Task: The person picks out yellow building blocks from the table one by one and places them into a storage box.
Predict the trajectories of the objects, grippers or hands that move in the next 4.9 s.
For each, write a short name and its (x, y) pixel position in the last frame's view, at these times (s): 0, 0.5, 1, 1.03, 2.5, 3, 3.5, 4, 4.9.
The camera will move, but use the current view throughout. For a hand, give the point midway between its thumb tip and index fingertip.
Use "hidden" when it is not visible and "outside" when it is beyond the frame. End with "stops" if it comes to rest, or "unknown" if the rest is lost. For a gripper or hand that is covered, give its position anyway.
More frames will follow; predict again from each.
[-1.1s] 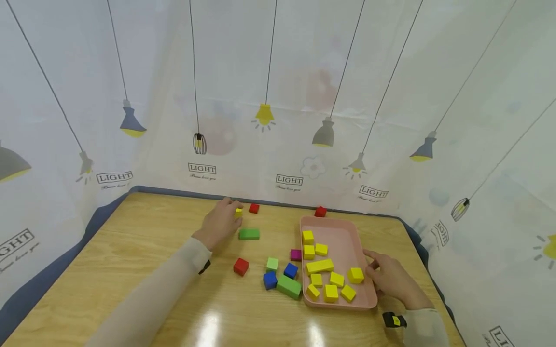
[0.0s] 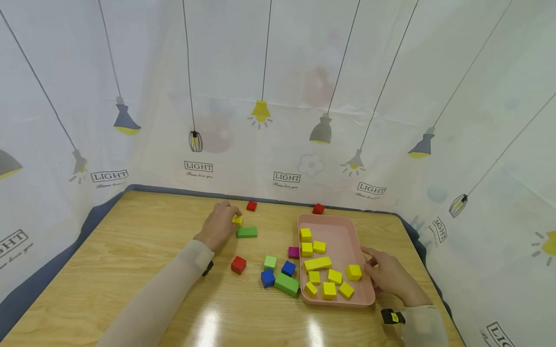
yellow rectangular block: (236, 220) (236, 221) (238, 221) (239, 221) (319, 239) (341, 248) (347, 254) (342, 258) (342, 258)
left hand: (242, 218) (241, 220) (244, 218) (244, 218) (318, 237) (339, 247) (345, 252) (334, 248) (296, 226)

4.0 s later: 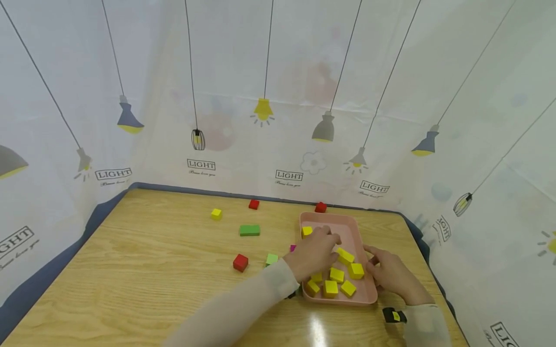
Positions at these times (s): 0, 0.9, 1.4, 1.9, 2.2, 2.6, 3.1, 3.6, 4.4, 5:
small yellow cube: (216, 214) (216, 214) (216, 214) (218, 215) (220, 216) (221, 217) (223, 220) (228, 219) (254, 217) (282, 220)
left hand: (337, 246) (298, 225) (272, 217) (242, 212) (232, 215) (230, 216) (230, 219) (236, 218) (262, 218) (287, 221)

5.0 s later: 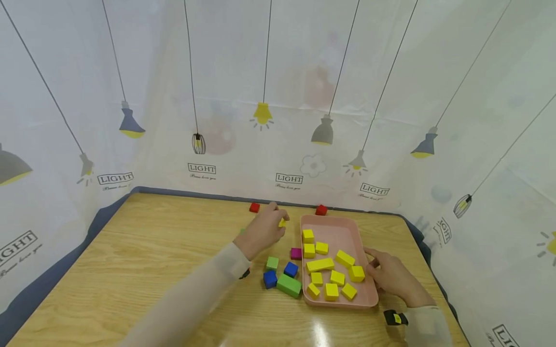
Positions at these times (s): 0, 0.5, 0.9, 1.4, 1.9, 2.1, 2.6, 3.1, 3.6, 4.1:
small yellow cube: (282, 223) (305, 229) (317, 233) (322, 233) stops
left hand: (287, 224) (308, 228) (318, 232) (324, 233) (328, 233) (328, 233) (320, 231) (299, 234) (271, 240) (244, 245)

